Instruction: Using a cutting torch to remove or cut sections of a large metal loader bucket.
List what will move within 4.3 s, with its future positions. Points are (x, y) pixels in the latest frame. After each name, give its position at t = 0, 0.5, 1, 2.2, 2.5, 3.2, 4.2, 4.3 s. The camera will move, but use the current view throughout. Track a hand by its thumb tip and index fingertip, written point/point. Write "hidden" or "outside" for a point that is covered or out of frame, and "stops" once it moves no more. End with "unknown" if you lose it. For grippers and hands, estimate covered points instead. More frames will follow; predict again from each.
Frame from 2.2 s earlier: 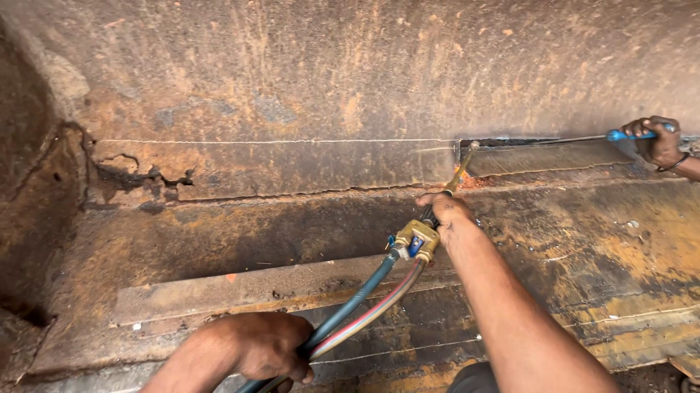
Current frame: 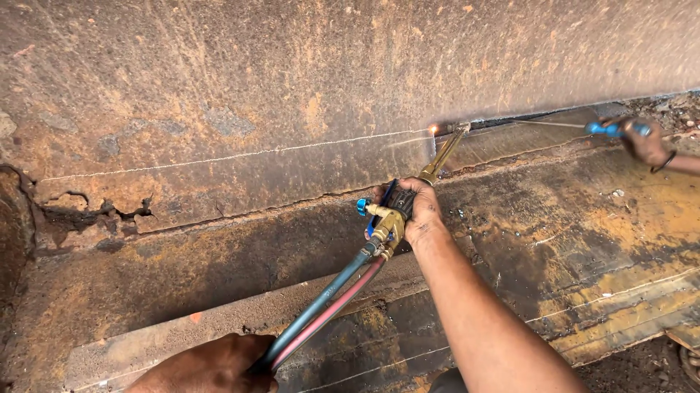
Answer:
brass cutting torch: (401, 204) (348, 182) hidden hidden (430, 150) (440, 185) stops
red and blue gas hoses: hidden (256, 306) hidden (308, 349) (355, 280) (389, 261) (386, 275) (386, 274)
right hand: (403, 181)/(389, 184) (167, 226)/(153, 235) outside outside (297, 161)/(290, 166) (446, 166)/(426, 167) (443, 167)/(433, 168) (444, 168)/(435, 168)

